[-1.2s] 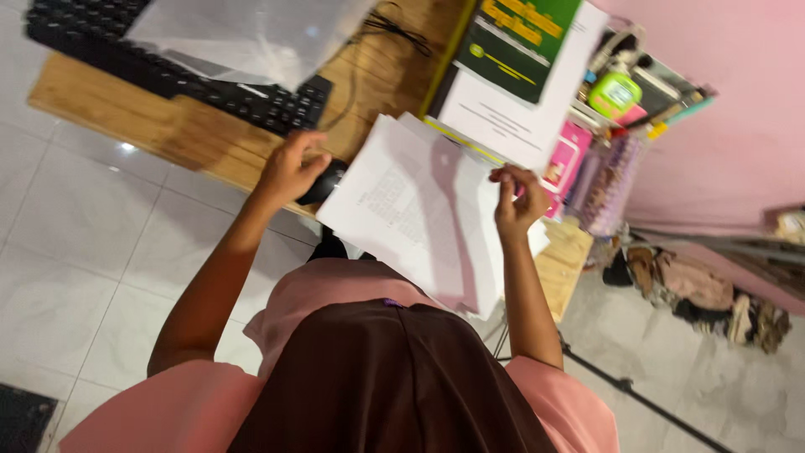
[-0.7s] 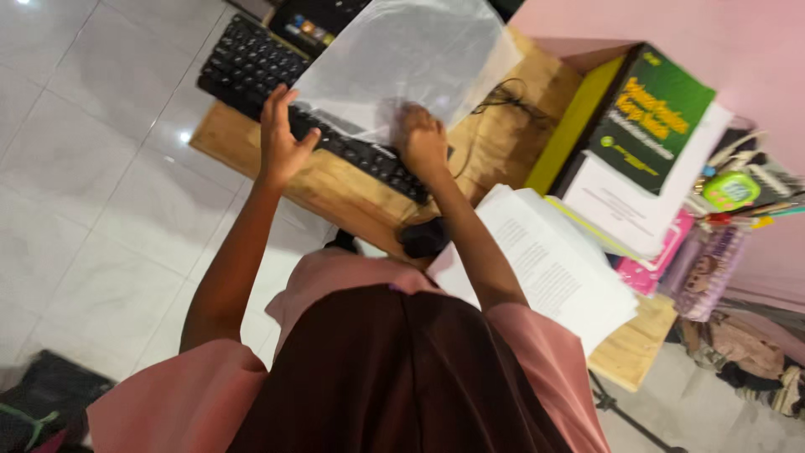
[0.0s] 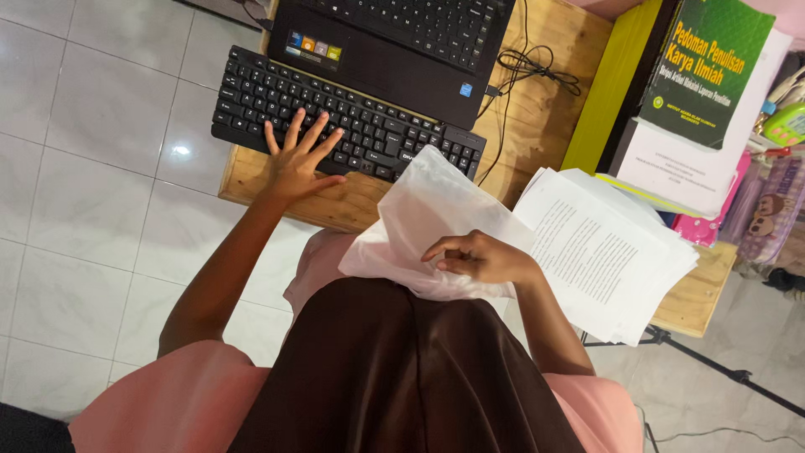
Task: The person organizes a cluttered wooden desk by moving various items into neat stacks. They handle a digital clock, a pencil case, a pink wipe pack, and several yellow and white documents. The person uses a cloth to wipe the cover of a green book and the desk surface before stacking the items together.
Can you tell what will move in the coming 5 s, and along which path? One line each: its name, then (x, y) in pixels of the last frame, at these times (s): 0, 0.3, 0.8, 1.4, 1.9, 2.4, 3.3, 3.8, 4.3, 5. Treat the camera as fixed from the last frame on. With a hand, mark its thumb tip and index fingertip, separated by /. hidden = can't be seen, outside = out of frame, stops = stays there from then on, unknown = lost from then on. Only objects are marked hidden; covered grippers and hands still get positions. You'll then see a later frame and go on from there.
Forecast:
translucent white plastic sheet: (434, 226) (422, 248) (718, 164) (694, 156) (686, 153) (678, 135) (666, 131) (687, 154) (646, 158) (661, 173)
black computer mouse: (473, 242) (474, 243) (474, 245) (478, 240) (477, 97) (495, 110) (495, 110) (484, 117) (473, 119) (564, 3)
left hand: (347, 184)/(340, 133) (346, 189)/(339, 136) (441, 261)/(459, 222) (452, 253)/(468, 209) (432, 110)/(475, 65) (524, 40)/(534, 12) (532, 92)/(541, 63) (450, 132)/(470, 86) (437, 120)/(480, 92) (560, 26)/outside
right hand: (439, 269)/(427, 263) (493, 233)/(481, 223) (708, 213)/(728, 206) (705, 250)/(719, 245) (694, 250)/(710, 247) (679, 239)/(694, 236) (668, 236)/(684, 231) (681, 248)/(695, 244) (663, 241)/(680, 239) (664, 254)/(682, 252)

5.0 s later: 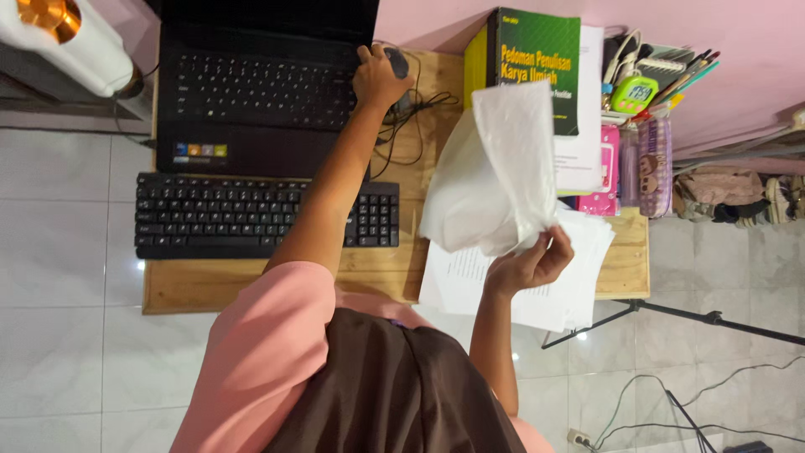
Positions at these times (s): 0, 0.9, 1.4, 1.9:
translucent white plastic sheet: (493, 174) (477, 143) (462, 131) (370, 120)
black computer mouse: (395, 64) (384, 86) (384, 86) hidden
left hand: (412, 78)/(375, 47) (385, 118)/(384, 92) (312, 171)/(305, 143) (232, 169)/(208, 143)
right hand: (544, 238)/(554, 231) (528, 201)/(536, 196) (517, 191)/(528, 181) (403, 180)/(397, 172)

